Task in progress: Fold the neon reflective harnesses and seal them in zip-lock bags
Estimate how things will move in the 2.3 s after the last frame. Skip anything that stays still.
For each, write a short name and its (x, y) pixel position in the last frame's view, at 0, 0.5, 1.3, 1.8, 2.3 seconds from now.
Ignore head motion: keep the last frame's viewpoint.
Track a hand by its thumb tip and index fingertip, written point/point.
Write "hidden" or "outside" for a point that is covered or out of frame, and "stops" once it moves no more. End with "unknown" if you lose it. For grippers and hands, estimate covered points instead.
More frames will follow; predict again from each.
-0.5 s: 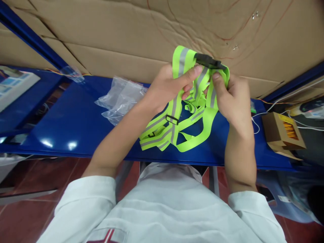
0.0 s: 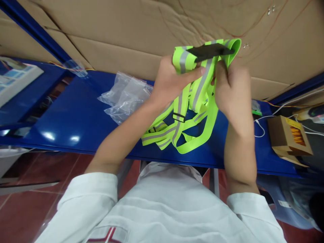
neon reflective harness: (192, 95) (186, 91) (190, 91) (189, 91) (186, 89)
left hand: (207, 69)/(200, 65) (197, 56)/(192, 54) (210, 70)/(205, 53) (205, 64)/(203, 44) (202, 73)/(197, 44)

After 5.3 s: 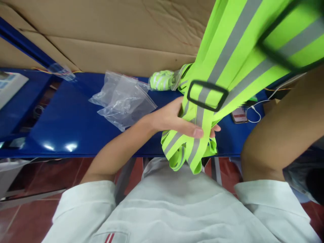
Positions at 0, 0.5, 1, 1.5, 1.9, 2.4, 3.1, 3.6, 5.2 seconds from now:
neon reflective harness: (215, 88) (212, 98) (196, 87) (197, 121) (198, 119) (186, 125) (181, 125) (189, 124) (188, 109)
left hand: (206, 141)/(215, 127) (173, 148)/(183, 136) (200, 98)/(211, 74) (216, 114)/(217, 104) (214, 127)/(220, 125) (204, 125)/(210, 126) (196, 121)/(199, 119) (203, 121)/(206, 118) (191, 123)/(195, 123)

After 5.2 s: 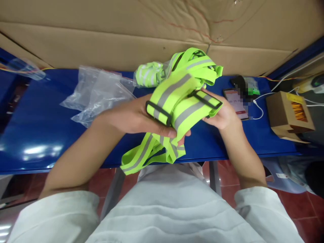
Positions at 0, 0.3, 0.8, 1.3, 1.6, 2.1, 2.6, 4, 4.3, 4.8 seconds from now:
neon reflective harness: (177, 115) (178, 127) (183, 139) (180, 141) (172, 147) (172, 144) (175, 135) (176, 130) (174, 132) (168, 140)
left hand: (179, 138)/(184, 137) (172, 153)/(180, 146) (209, 125)/(216, 108) (197, 136)/(196, 131) (190, 139)/(190, 130) (186, 139)/(188, 134) (184, 154)/(189, 146) (185, 145)/(186, 144) (181, 146)/(184, 149) (181, 143)/(184, 145)
right hand: (200, 87)/(189, 98) (211, 84)/(205, 79) (185, 83)/(177, 80) (183, 98)/(181, 89) (176, 136)/(170, 114) (174, 126)/(171, 114) (174, 120)/(174, 119) (180, 111)/(180, 116) (177, 113)/(175, 119) (168, 138)/(165, 116)

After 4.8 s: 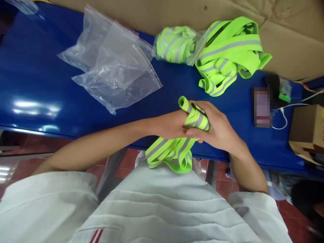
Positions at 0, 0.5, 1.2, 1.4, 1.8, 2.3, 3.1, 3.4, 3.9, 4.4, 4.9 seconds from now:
neon reflective harness: (187, 132) (199, 120) (213, 106) (223, 101) (219, 103) (210, 113) (201, 118) (201, 117) (192, 122) (189, 123) (195, 121)
left hand: (201, 139)/(203, 141) (208, 141)/(206, 139) (209, 116)/(206, 101) (207, 124)/(200, 114) (211, 123)/(201, 121) (213, 127)/(209, 107) (201, 143)/(207, 136) (192, 140)/(198, 137) (193, 142)/(201, 138) (199, 139)/(197, 131) (197, 142)/(201, 133)
right hand: (188, 130)/(189, 103) (204, 110)/(207, 105) (234, 86)/(234, 99) (240, 82)/(242, 99) (232, 85)/(233, 103) (216, 107)/(218, 102) (211, 99)/(205, 107) (210, 103)/(205, 104) (205, 100)/(197, 99) (183, 126)/(186, 103) (194, 115)/(197, 102)

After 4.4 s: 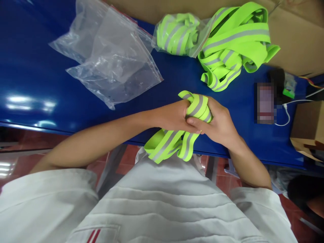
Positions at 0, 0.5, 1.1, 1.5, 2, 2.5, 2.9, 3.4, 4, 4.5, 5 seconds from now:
neon reflective harness: (191, 118) (198, 116) (211, 110) (207, 108) (220, 95) (222, 97) (211, 106) (207, 104) (199, 108) (198, 111) (199, 112)
left hand: (202, 135)/(200, 127) (200, 137)/(203, 129) (203, 131)/(200, 129) (199, 127)/(190, 125) (213, 131)/(203, 116) (202, 113)/(191, 112) (205, 126)/(203, 110) (205, 125)/(203, 122) (202, 121)/(199, 116) (197, 129)/(201, 121) (199, 132)/(204, 128)
right hand: (185, 122)/(188, 97) (197, 109)/(200, 96) (227, 88)/(216, 96) (220, 90)/(215, 96) (237, 82)/(237, 86) (242, 79)/(233, 81) (229, 85)/(216, 92) (236, 85)/(222, 87) (199, 114)/(200, 90) (221, 97)/(206, 91) (204, 100)/(205, 86)

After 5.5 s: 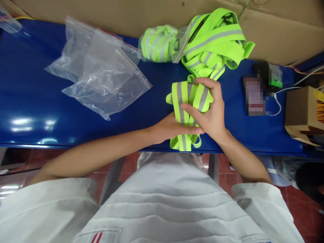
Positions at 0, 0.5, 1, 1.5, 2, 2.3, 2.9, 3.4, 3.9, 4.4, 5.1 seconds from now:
neon reflective harness: (188, 108) (185, 112) (192, 99) (187, 104) (186, 110) (193, 109) (193, 106) (190, 106) (191, 104) (200, 91) (197, 96)
clear zip-lock bag: (109, 81) (109, 81) (109, 81) (109, 81) (109, 81) (109, 81) (109, 81) (109, 81) (109, 81) (140, 85) (159, 103)
left hand: (204, 132)/(204, 117) (193, 138)/(201, 128) (193, 127)/(193, 127) (191, 125)/(191, 130) (189, 132)/(193, 129) (194, 131)/(196, 127) (194, 129)/(195, 106) (192, 129)/(198, 94) (190, 121)/(193, 89) (157, 103)/(152, 61) (184, 122)/(184, 74)
right hand: (183, 107)/(193, 81) (192, 119)/(189, 88) (199, 105)/(199, 76) (206, 97)/(197, 82) (182, 125)/(180, 92) (189, 114)/(189, 92) (201, 101)/(187, 94) (192, 124)/(187, 101) (191, 121)/(186, 98) (195, 101)/(197, 81) (191, 107)/(194, 85)

